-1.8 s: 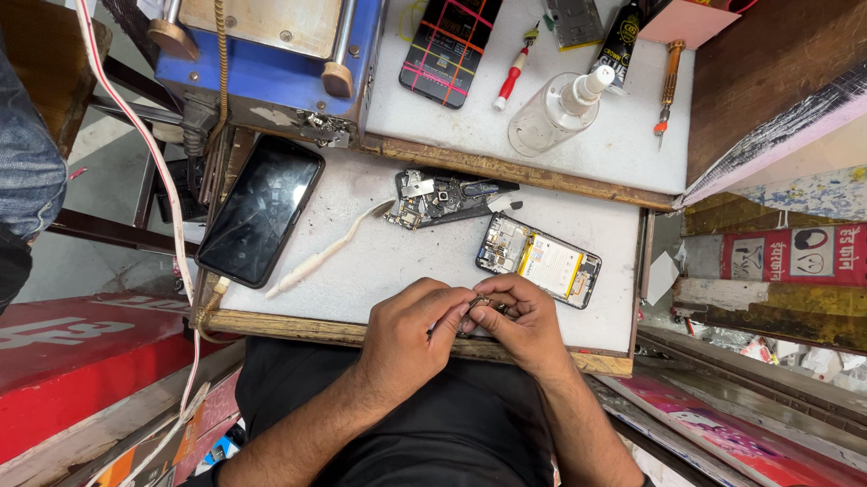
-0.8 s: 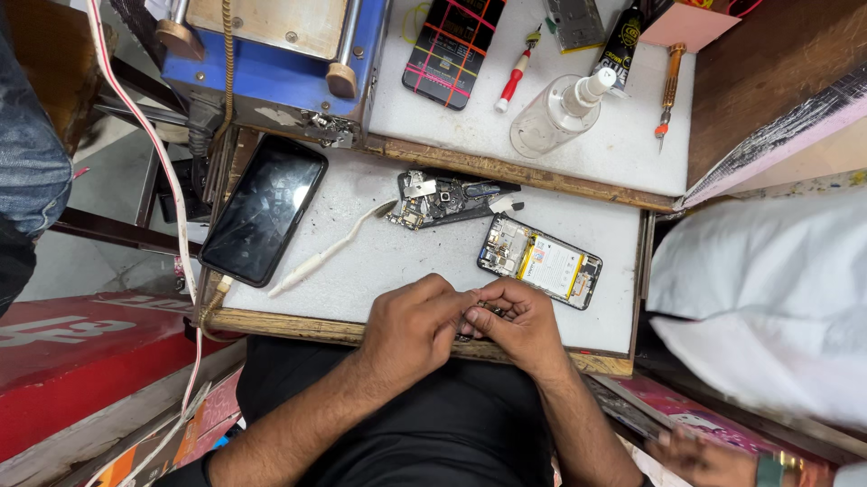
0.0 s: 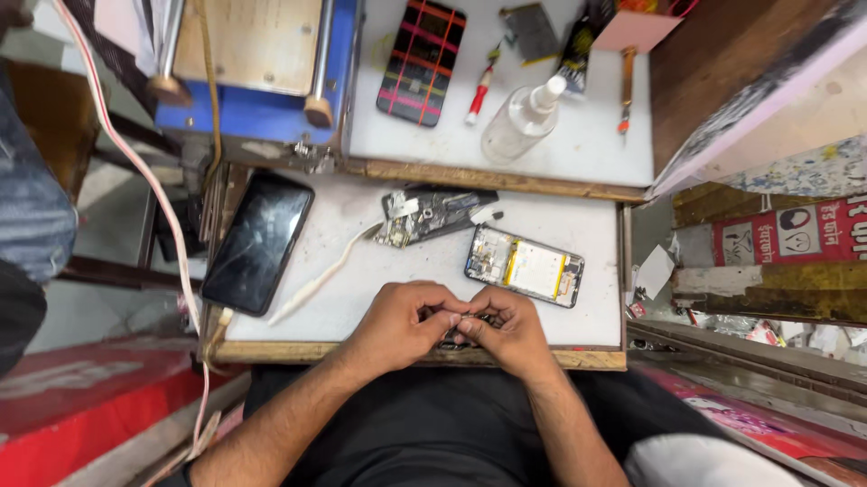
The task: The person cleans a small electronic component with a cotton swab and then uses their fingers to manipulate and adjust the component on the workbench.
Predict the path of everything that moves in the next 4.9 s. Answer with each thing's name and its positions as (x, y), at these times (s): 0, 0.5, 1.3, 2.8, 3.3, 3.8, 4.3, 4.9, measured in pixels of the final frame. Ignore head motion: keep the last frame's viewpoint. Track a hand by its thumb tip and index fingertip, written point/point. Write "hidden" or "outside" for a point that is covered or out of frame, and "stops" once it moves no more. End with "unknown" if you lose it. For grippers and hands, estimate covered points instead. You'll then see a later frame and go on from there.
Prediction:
thin metal blade tool: hidden hidden hidden (425, 334) (418, 340) (412, 346) (416, 347) (419, 342)
left hand: (456, 314)/(466, 307) (453, 312)/(461, 307) (452, 319)/(461, 309) (453, 324)/(461, 315) (455, 327)/(460, 320) (443, 331)/(445, 317) (443, 327)/(447, 315) (397, 310)/(406, 292)

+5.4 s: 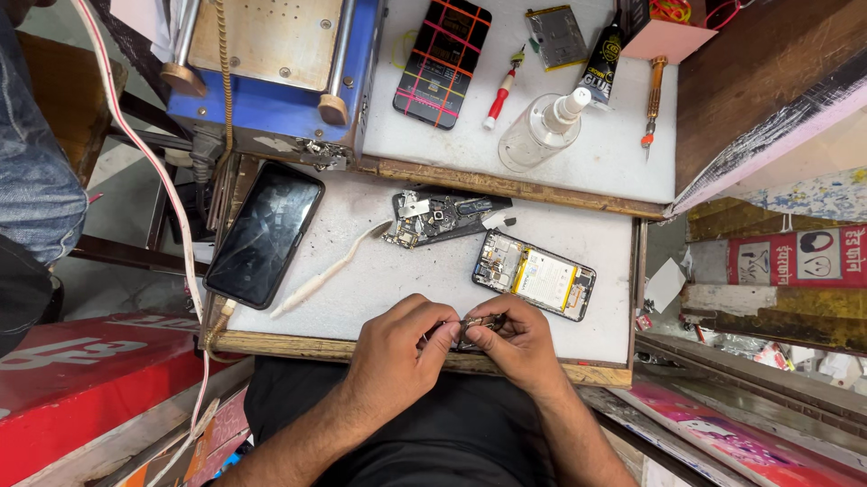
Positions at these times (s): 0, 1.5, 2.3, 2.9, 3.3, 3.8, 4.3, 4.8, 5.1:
left hand: (456, 327)/(454, 319) (459, 342)/(457, 333) (442, 326)/(442, 318) (432, 323)/(445, 310) (462, 341)/(470, 322) (464, 340)/(468, 324) (445, 311)/(453, 288) (452, 313)/(457, 307) (455, 316)/(458, 315)
right hand: (473, 333)/(476, 316) (480, 340)/(483, 329) (478, 331)/(476, 300) (480, 333)/(477, 302) (489, 338)/(488, 312) (488, 338)/(487, 307) (484, 318)/(486, 285) (481, 316)/(485, 285) (481, 319)/(488, 293)

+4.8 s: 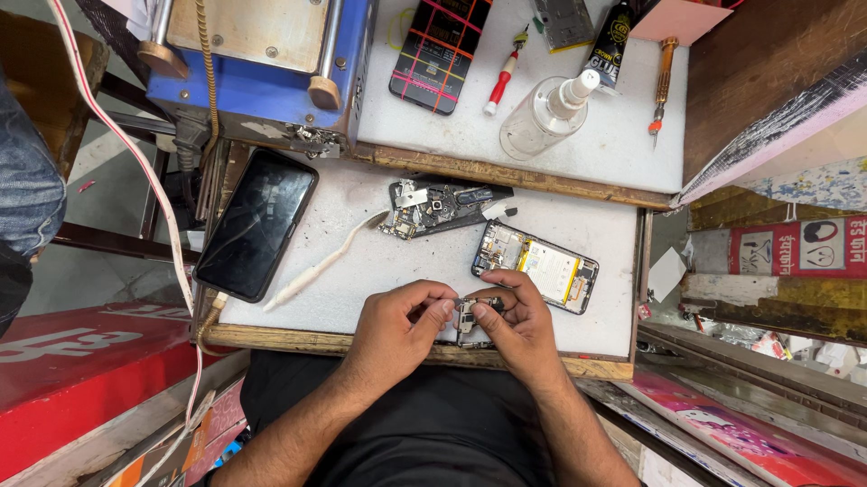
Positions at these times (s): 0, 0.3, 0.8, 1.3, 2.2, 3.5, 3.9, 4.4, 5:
small phone circuit board: (475, 319) (477, 322) (481, 331) (480, 326) (495, 376) (498, 379) (498, 376) (490, 370) (467, 297)
thin metal blade tool: hidden hidden hidden (423, 341) (437, 367) (438, 384) (437, 385) (437, 367) (429, 293)
left hand: (450, 307)/(455, 300) (452, 310)/(455, 309) (459, 320)/(463, 314) (452, 325)/(459, 311) (475, 371)/(472, 359) (484, 386)/(476, 371) (481, 382)/(474, 368) (473, 367)/(468, 353) (446, 293)/(446, 281)
right hand: (479, 310)/(483, 278) (479, 313)/(487, 286) (481, 318)/(490, 298) (495, 325)/(500, 297) (512, 375)/(524, 340) (511, 376)/(522, 337) (510, 374)/(518, 333) (503, 363)/(509, 327) (466, 297)/(478, 265)

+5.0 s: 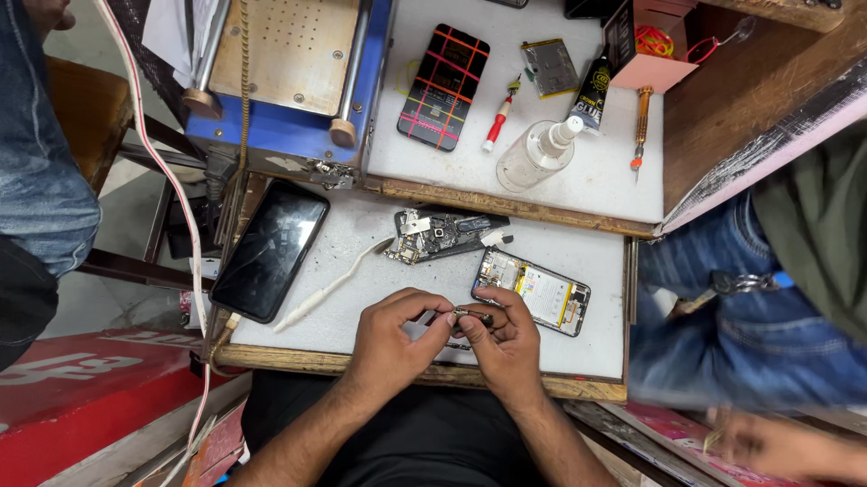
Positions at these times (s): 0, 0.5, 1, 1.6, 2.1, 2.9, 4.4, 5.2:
thin metal blade tool: (431, 318) (429, 315) (406, 302) (380, 286) hidden hidden hidden hidden
left hand: (447, 318)/(447, 307) (450, 313)/(448, 313) (435, 304)/(448, 302) (381, 291)/(381, 278) (383, 296)/(373, 292) (378, 301)/(379, 291) (393, 318)/(395, 310) (432, 340)/(434, 334)
right hand: (465, 322)/(477, 292) (463, 325)/(476, 299) (466, 309)/(475, 278) (474, 307)/(477, 276) (483, 316)/(477, 304) (485, 318)/(481, 310) (463, 318)/(470, 278) (466, 313)/(471, 288)

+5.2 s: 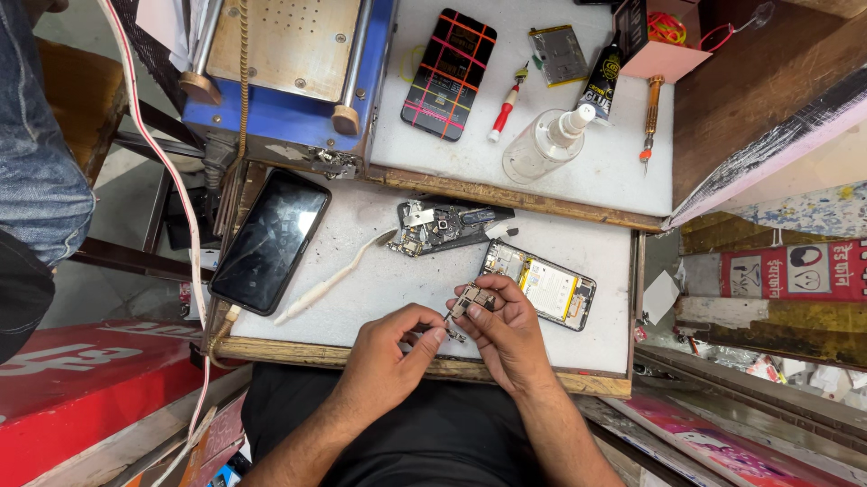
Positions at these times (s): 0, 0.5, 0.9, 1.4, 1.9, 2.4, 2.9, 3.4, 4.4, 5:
small phone circuit board: (467, 307) (448, 315) (471, 311) (457, 306) (446, 300) (445, 301) (445, 298) stops
left hand: (440, 335)/(442, 329) (418, 294)/(415, 284) (420, 309)/(419, 303) (424, 303)/(428, 287) (433, 298)/(437, 281) (434, 297)/(439, 285) (437, 294)/(441, 282) (437, 294)/(441, 282) (441, 297)/(445, 287) (444, 295)/(450, 285)
right hand: (474, 308)/(479, 282) (454, 319)/(449, 290) (482, 305)/(478, 293) (474, 307)/(473, 297) (459, 307)/(457, 283) stops

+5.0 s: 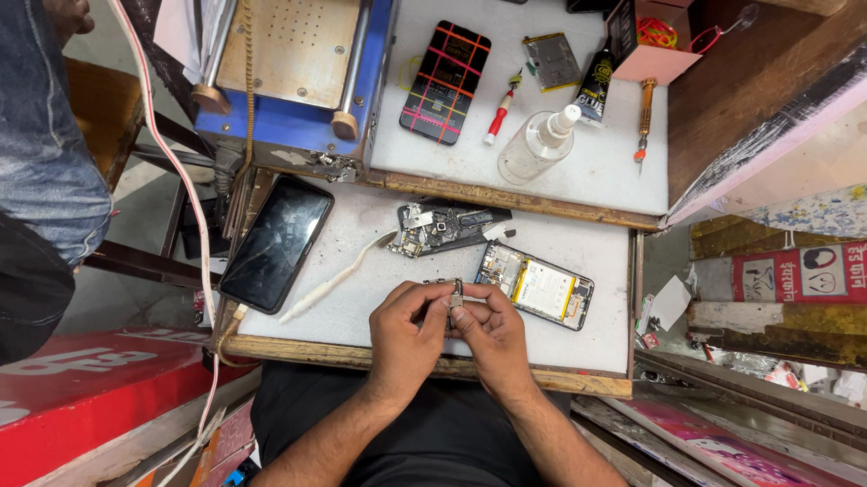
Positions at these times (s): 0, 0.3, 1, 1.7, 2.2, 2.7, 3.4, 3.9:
small phone circuit board: (454, 300) (454, 299) (457, 302) (462, 301) (447, 304) (459, 312) (457, 313) (459, 328)
thin metal blade tool: hidden hidden hidden hidden hidden (415, 311) (407, 330) (403, 355)
left hand: (445, 296)/(451, 286) (444, 299)/(450, 289) (448, 296)/(453, 286) (448, 296)/(458, 283) (446, 303)/(445, 291) (411, 315)/(413, 304) (432, 323)/(433, 315) (433, 339)/(437, 323)
right hand: (457, 312)/(458, 290) (460, 309)/(459, 289) (463, 311)/(462, 289) (466, 309)/(467, 289) (462, 318)/(461, 296) (462, 318)/(465, 291) (461, 323)/(466, 297) (466, 334)/(470, 319)

